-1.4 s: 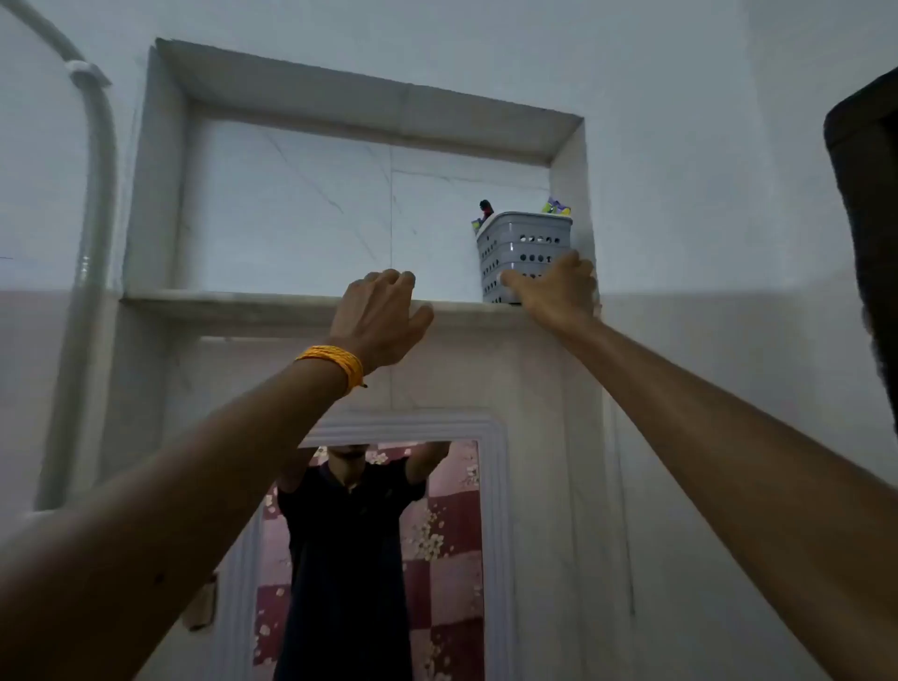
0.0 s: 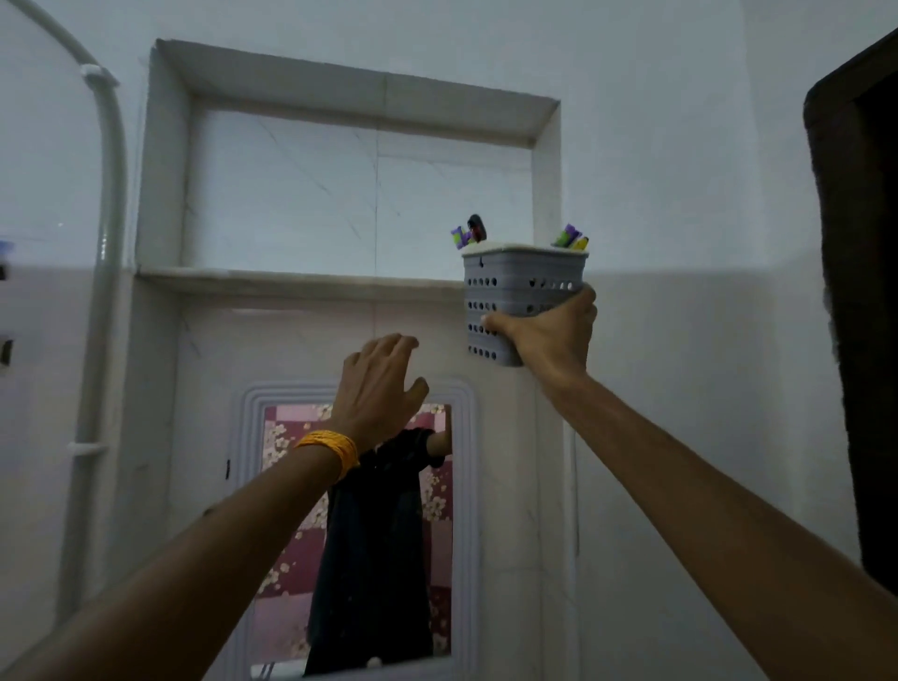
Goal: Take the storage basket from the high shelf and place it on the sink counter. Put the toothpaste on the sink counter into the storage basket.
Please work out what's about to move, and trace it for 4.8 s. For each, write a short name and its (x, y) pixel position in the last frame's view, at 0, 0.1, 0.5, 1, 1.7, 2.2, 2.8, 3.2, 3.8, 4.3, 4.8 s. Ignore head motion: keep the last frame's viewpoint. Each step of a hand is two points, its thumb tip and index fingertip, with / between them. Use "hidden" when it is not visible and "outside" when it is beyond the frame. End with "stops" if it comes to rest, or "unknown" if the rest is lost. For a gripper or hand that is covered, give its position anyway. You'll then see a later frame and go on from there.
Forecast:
gray perforated storage basket: (522, 300) (514, 358) (472, 655) outside outside outside outside outside outside outside outside
left hand: (425, 377)/(415, 342) (420, 425)/(410, 390) outside/(325, 652) outside outside outside outside outside outside outside outside
right hand: (484, 318)/(564, 292) (476, 377)/(555, 346) outside/(509, 628) outside outside outside outside outside outside outside outside

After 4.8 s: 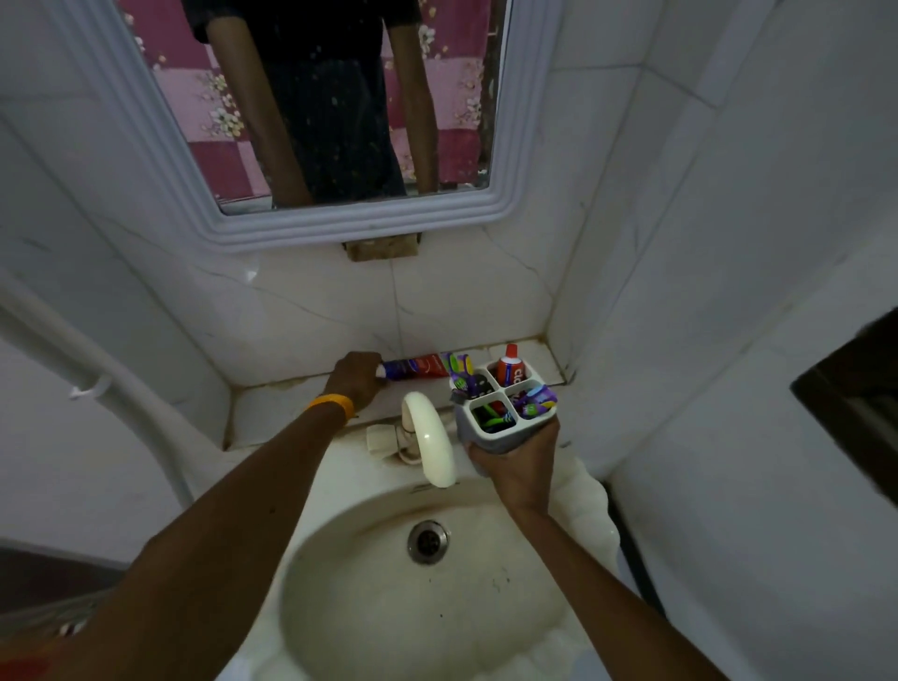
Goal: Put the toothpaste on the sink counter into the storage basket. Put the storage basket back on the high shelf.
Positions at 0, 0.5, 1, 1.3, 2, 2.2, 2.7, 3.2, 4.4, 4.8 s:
red Closeup toothpaste tube with red cap: (511, 371) (511, 371) (511, 371) (511, 371) (511, 371) (511, 371) (511, 371) (514, 352) hidden hidden
blue and red toothpaste tube with white cap: (414, 368) (452, 313) (497, 391) (503, 395) (499, 385) (499, 402) (508, 412) (503, 389) hidden hidden
left hand: (390, 381)/(381, 370) (432, 260)/(411, 276) (500, 326)/(463, 336) (513, 327)/(471, 337) (505, 323)/(468, 329) (510, 356)/(475, 357) (505, 382)/(487, 380) (504, 324)/(483, 327) unknown
right hand: (463, 445)/(529, 404) (463, 443)/(530, 398) (461, 438)/(523, 399) (463, 438)/(528, 397) (464, 436)/(528, 394) (463, 433)/(526, 396) (470, 437)/(528, 404) (479, 426)/(531, 390) unknown

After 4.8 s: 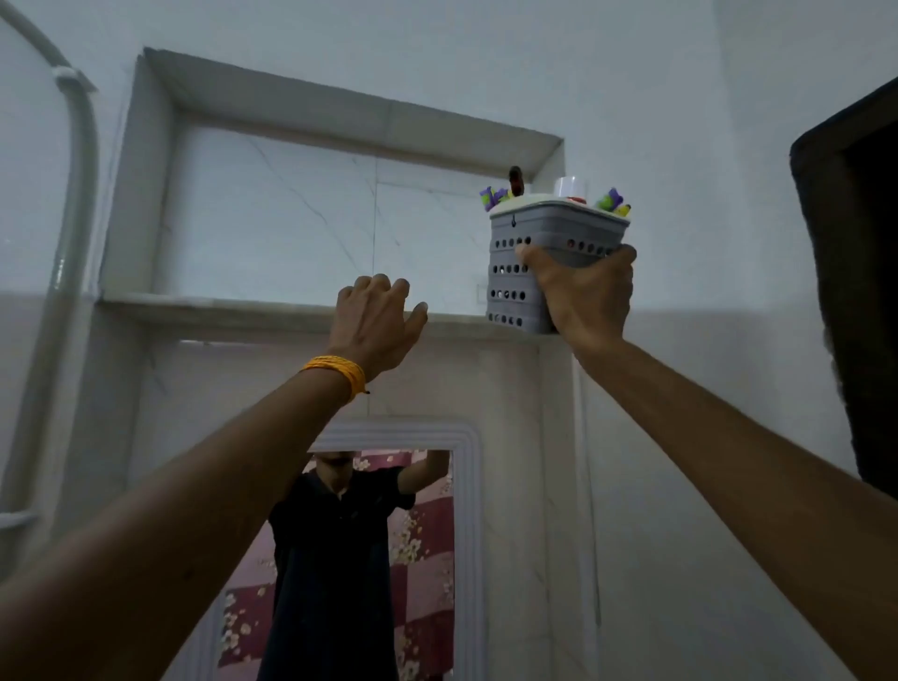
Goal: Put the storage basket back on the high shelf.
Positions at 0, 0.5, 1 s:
gray perforated storage basket: (551, 263) (525, 266) (515, 271)
blue and red toothpaste tube with white cap: (571, 192) (524, 214) (507, 224)
left hand: (421, 302)/(397, 297) (439, 308)/(391, 331) (440, 308)/(392, 330)
right hand: (520, 248)/(599, 248) (494, 252)/(569, 252) (484, 262)/(568, 251)

